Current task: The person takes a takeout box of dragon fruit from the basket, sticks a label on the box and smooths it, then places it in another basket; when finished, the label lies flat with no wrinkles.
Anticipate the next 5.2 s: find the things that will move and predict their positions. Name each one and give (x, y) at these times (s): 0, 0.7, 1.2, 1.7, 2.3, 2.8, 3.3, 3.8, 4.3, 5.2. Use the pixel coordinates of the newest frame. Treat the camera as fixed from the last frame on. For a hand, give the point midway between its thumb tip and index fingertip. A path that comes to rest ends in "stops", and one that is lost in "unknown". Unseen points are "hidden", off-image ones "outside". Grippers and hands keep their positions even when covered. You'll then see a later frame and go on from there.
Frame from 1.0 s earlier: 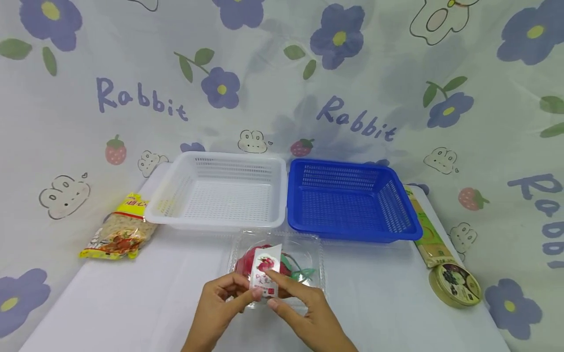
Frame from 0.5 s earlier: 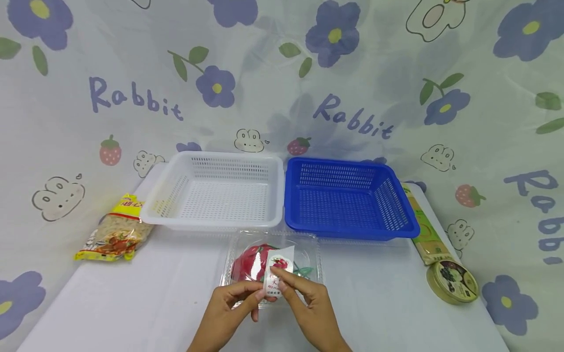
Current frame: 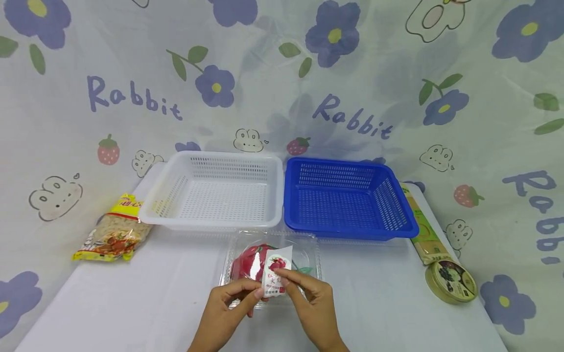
white dragon fruit label sticker: (277, 272) (260, 281) (262, 278) (261, 279) hidden hidden (250, 277) (259, 272) (256, 280) (265, 266)
right hand: (273, 279) (261, 291) (263, 290) (261, 292) (262, 293) (264, 293) (266, 294) (263, 289) (257, 291) (268, 275)

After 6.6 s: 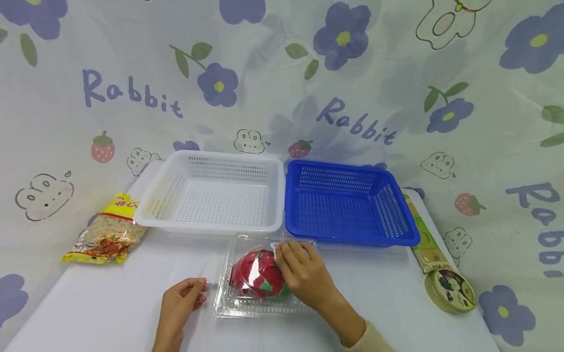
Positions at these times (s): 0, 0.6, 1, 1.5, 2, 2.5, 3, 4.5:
clear plastic takeout box of dragon fruit: (269, 275) (269, 275) (269, 275) (269, 275) (269, 275) (277, 278) (278, 278) (275, 288)
white dragon fruit label sticker: (277, 248) (277, 257) (277, 260) (278, 262) (279, 263) (279, 263) (279, 264) (279, 271)
left hand: (197, 285) (197, 292) (196, 299) (192, 313) (199, 285) (231, 279) (234, 283) (231, 293)
right hand: (275, 251) (271, 268) (264, 276) (275, 294) (305, 275) (310, 292) (308, 291) (310, 300)

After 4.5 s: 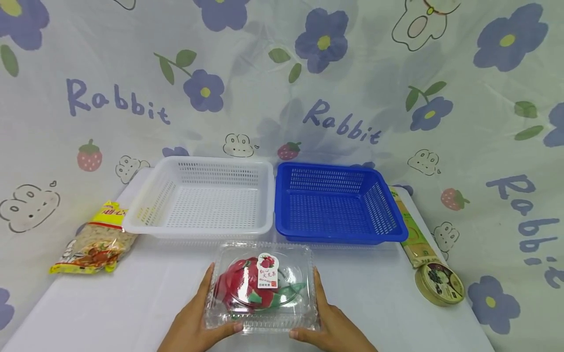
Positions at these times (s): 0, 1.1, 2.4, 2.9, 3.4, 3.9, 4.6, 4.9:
clear plastic takeout box of dragon fruit: (263, 286) (269, 275) (291, 239) (298, 231) (306, 219) (312, 210) (320, 202) (321, 201)
white dragon fruit label sticker: (268, 271) (274, 259) (297, 225) (303, 217) (310, 206) (315, 198) (325, 189) (325, 187)
left hand: (220, 295) (224, 285) (246, 245) (254, 235) (262, 223) (270, 213) (281, 202) (281, 202)
right hand: (300, 299) (307, 287) (328, 255) (333, 244) (339, 232) (342, 224) (351, 214) (351, 211)

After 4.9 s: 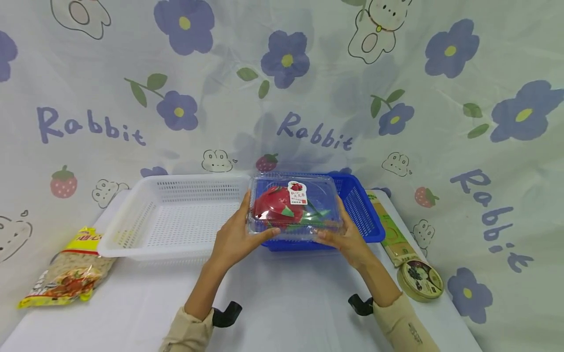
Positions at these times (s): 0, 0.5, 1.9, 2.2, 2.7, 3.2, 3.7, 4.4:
clear plastic takeout box of dragon fruit: (295, 206) (299, 204) (305, 197) (305, 197) (306, 197) (305, 200) (305, 202) (304, 205)
white dragon fruit label sticker: (298, 193) (300, 190) (309, 184) (309, 184) (309, 185) (308, 187) (305, 190) (302, 194)
left hand: (257, 211) (260, 207) (254, 223) (258, 228) (263, 229) stops
right hand: (326, 214) (329, 210) (336, 204) (336, 204) (336, 203) (334, 203) (333, 204) (329, 204)

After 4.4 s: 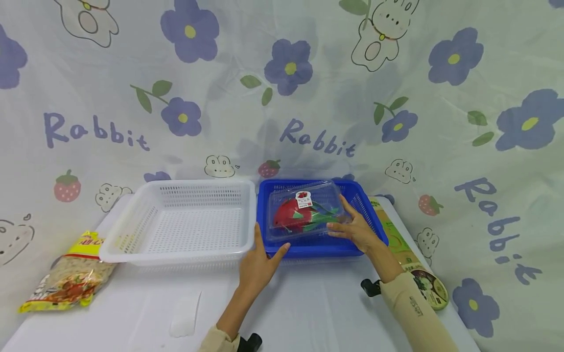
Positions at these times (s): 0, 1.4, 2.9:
right hand: (331, 210) (328, 216) (330, 226)

